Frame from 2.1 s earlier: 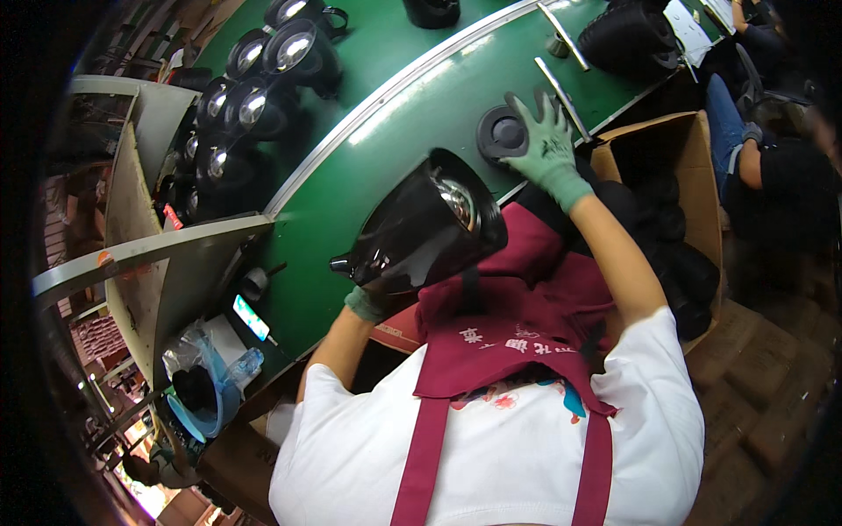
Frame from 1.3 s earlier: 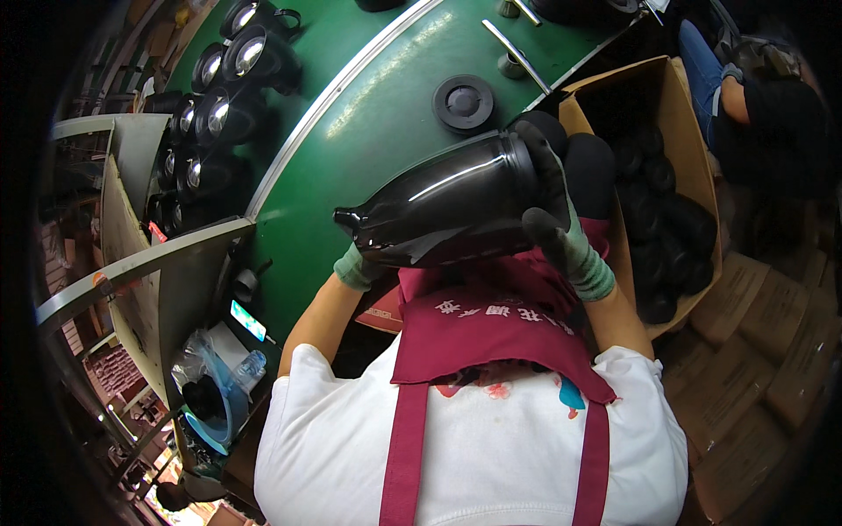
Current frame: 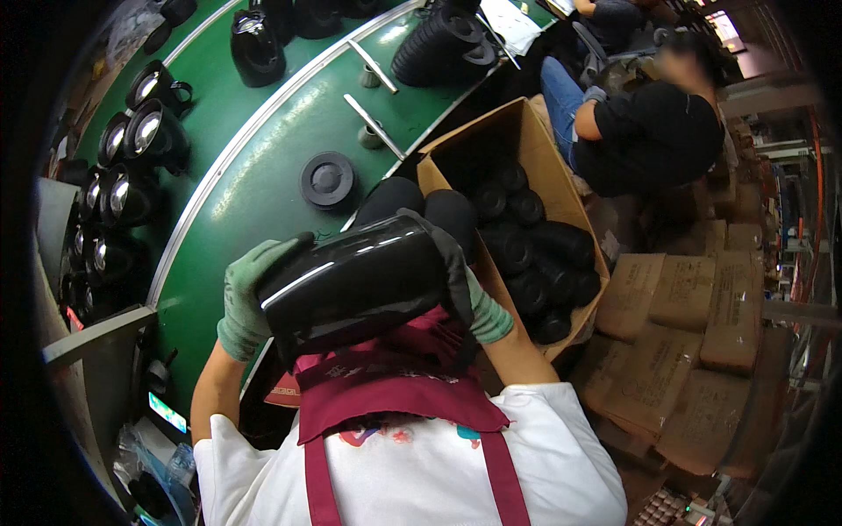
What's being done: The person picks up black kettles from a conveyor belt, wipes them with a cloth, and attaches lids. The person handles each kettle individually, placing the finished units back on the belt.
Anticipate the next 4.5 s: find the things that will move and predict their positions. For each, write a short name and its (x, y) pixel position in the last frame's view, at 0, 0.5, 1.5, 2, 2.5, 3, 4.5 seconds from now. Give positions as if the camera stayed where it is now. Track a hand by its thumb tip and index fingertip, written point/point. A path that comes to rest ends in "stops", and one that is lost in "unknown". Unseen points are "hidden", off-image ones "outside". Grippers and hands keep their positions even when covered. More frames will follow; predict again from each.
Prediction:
glossy black kettle: (355, 283) (361, 301) (364, 270) (429, 287) (455, 294) (455, 270) (413, 284)
round black lid: (438, 256) (452, 281) (456, 242) (479, 239) (501, 236) (521, 233) (412, 268)
metal T-handle wrench: (372, 130) (372, 130) (372, 130) (372, 130) (372, 130) (372, 130) (420, 243)
left hand: (302, 283)/(305, 240) (314, 292)/(319, 251) (305, 274)/(316, 255) (386, 295)/(389, 225) (435, 357)/(437, 320) (382, 355)/(388, 321) (411, 230)/(414, 219)
right hand: (439, 254)/(416, 215) (431, 241)/(404, 252) (451, 262)/(443, 210) (470, 274)/(459, 249) (462, 287)/(462, 260) (497, 245)/(491, 205) (463, 230)/(456, 202)

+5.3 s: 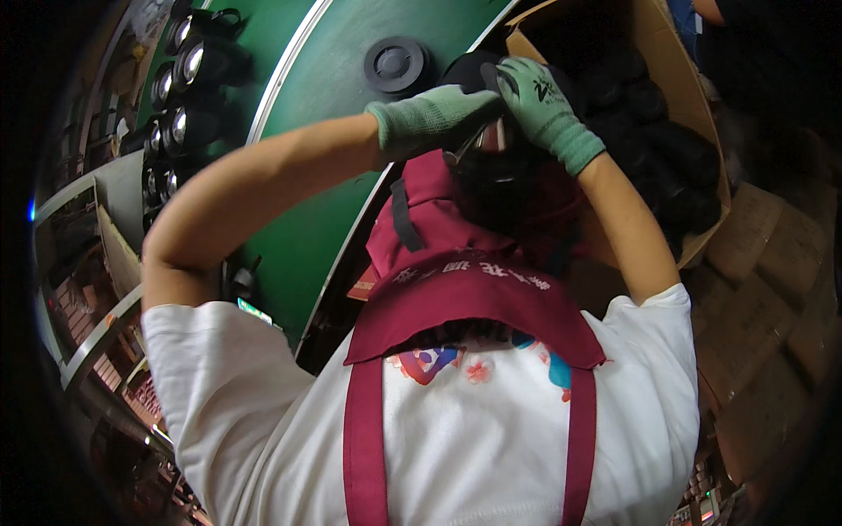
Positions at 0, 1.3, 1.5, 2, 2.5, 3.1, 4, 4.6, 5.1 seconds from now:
glossy black kettle: (497, 178) (497, 178) (497, 178) (500, 158) (397, 122) outside outside stops
glossy black kettle: (210, 63) (210, 63) (210, 63) (210, 63) (210, 63) (215, 52) (413, 166) (362, 194) (353, 175)
round black lid: (495, 153) (498, 183) (506, 193) (519, 150) (463, 152) hidden hidden hidden hidden
metal T-handle wrench: (495, 121) (516, 157) (524, 173) (493, 57) (439, 4) stops
left hand: (506, 110)/(478, 109) (507, 140)/(534, 131) (542, 155)/(558, 154) (479, 155)/(465, 76) (374, 147)/(358, 106) (237, 49)/(211, 51) (359, 220)/(341, 164) (328, 204)/(331, 180) (338, 219)/(343, 191)
right hand: (488, 83)/(491, 75) (506, 173)/(508, 183) (497, 185)/(492, 195) (513, 65)/(528, 59) (452, 19)/(460, 6) outside (468, 146)/(461, 110) (380, 113)/(383, 104) (377, 86)/(376, 24)

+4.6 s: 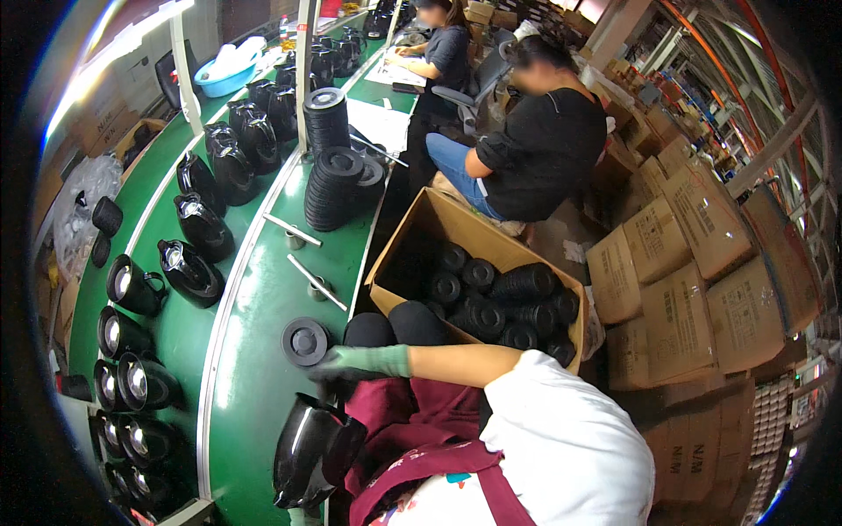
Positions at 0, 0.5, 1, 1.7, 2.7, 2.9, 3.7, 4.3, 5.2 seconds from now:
glossy black kettle: (316, 450) (300, 435) (314, 431) (335, 422) (349, 412) (350, 406) (364, 420) (355, 407) (423, 389)
round black lid: (305, 342) (296, 331) (341, 375) (378, 370) (412, 356) (415, 348) (423, 363) (422, 355) (455, 313)
left hand: (297, 460)/(288, 443) (312, 467)/(304, 448) (310, 456)/(308, 433) (300, 441)/(286, 415) (310, 429)/(299, 399) (315, 424)/(294, 386) (326, 434)/(312, 395) (313, 421)/(307, 397) (437, 430)/(416, 410)
right hand: (312, 379)/(306, 372) (292, 360)/(276, 308) (355, 413)/(320, 352) (364, 366)/(339, 345) (402, 351)/(378, 330) (401, 338)/(380, 325) (392, 352)/(369, 345) (403, 368)/(385, 326) (433, 368)/(412, 342)

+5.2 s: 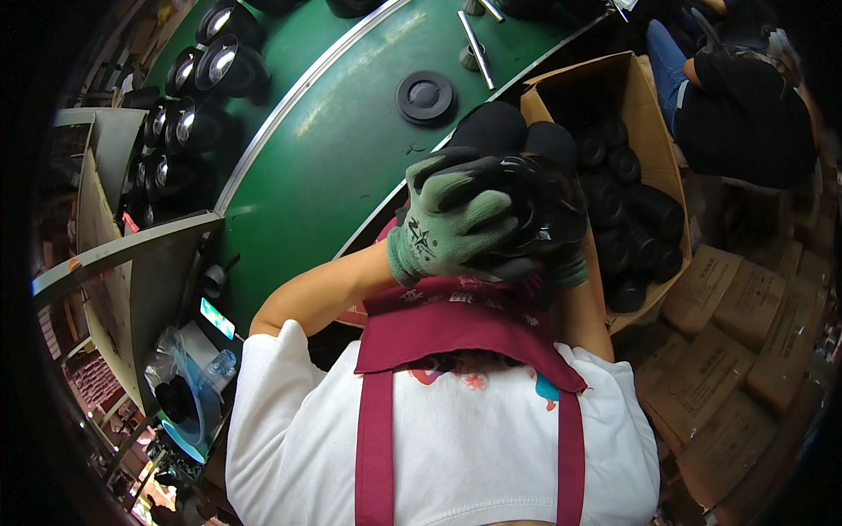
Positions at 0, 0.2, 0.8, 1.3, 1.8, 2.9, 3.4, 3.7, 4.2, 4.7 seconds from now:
glossy black kettle: (533, 208) (554, 184) (515, 194) (542, 214) stops
round black lid: (614, 164) (625, 162) (522, 184) hidden hidden (512, 196) (485, 189) (483, 185) (481, 177) (482, 190)
metal T-handle wrench: (474, 53) (474, 53) (483, 57) (546, 148) (546, 151) (521, 178) (495, 167) (476, 155) (480, 159) (474, 174)
left hand: (512, 262)/(515, 222) (460, 260)/(475, 219) (496, 231)/(497, 156) (542, 161)/(520, 145) (541, 176)/(528, 149) (535, 103)/(535, 65) (490, 123)/(476, 88) (502, 157)/(485, 168) (516, 189)/(497, 191) (510, 184)/(489, 175)
right hand: (548, 200)/(544, 161) (606, 172)/(596, 124) (480, 66)/(493, 61) (550, 159)/(537, 137) (548, 149)/(538, 121) (540, 116)/(537, 103) (454, 120)/(444, 114) (435, 115)/(430, 107) (436, 114)/(435, 113) (463, 99)/(457, 110)

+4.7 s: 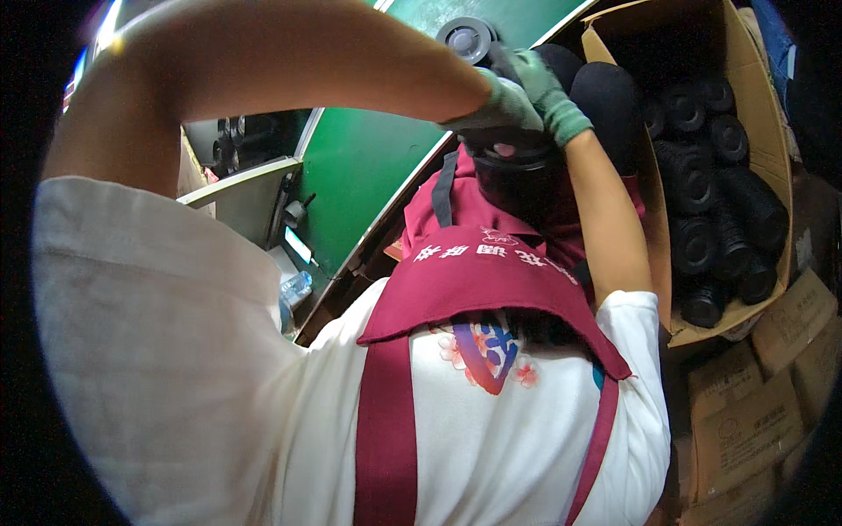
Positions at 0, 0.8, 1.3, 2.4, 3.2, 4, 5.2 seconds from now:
glossy black kettle: (517, 178) (517, 178) (517, 178) outside outside outside outside
glossy black kettle: outside outside outside outside outside (511, 160) (417, 164)
round black lid: (513, 150) (529, 165) (554, 140) hidden hidden hidden hidden
round black lid: (466, 41) (466, 41) (466, 41) (466, 41) (466, 41) (466, 41) (442, 74)
metal T-handle wrench: (505, 131) (537, 135) (581, 100) outside stops
left hand: (540, 145)/(526, 133) (518, 133)/(539, 109) (543, 84)/(564, 36) outside outside (417, 190)/(435, 157) (411, 205)/(399, 176)
right hand: (498, 46)/(506, 58) (549, 94)/(569, 103) (609, 100)/(623, 91) outside outside (584, 173)/(579, 134) (418, 88)/(422, 32)

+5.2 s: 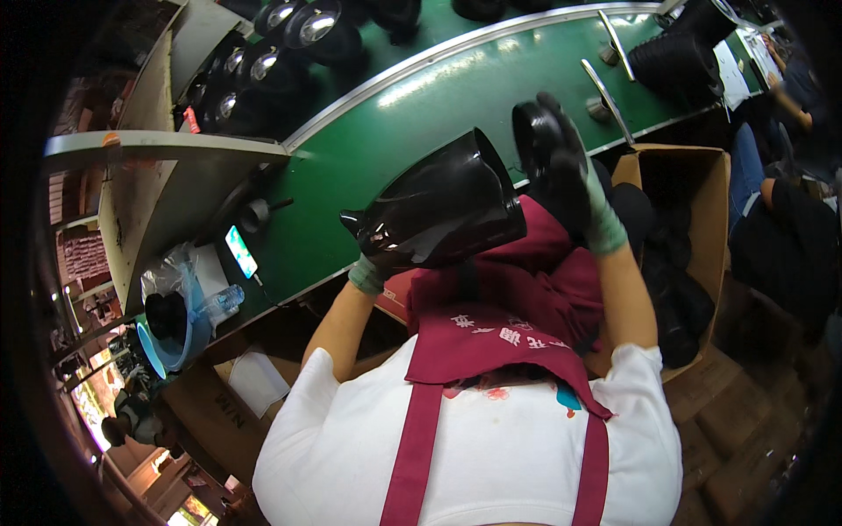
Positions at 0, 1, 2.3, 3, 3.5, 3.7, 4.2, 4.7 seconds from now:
glossy black kettle: (441, 206) (523, 222) (563, 243) (559, 233) (636, 264) (637, 267) (632, 280) (628, 272)
round black lid: (537, 142) (600, 231) (614, 254) (634, 253) hidden hidden hidden (647, 243)
left hand: (422, 248)/(424, 214) (458, 217)/(468, 187) (520, 214)/(540, 178) (496, 197)/(512, 173) (597, 275)/(624, 205) (591, 300)/(642, 243) (591, 328)/(618, 304) (503, 302)/(522, 277)
right hand: (539, 152)/(547, 98) (595, 239)/(614, 178) (634, 217)/(592, 192) (641, 251)/(638, 212) (644, 271)/(672, 246) (658, 278)/(676, 256) (670, 283)/(652, 250) (633, 267)/(641, 229)

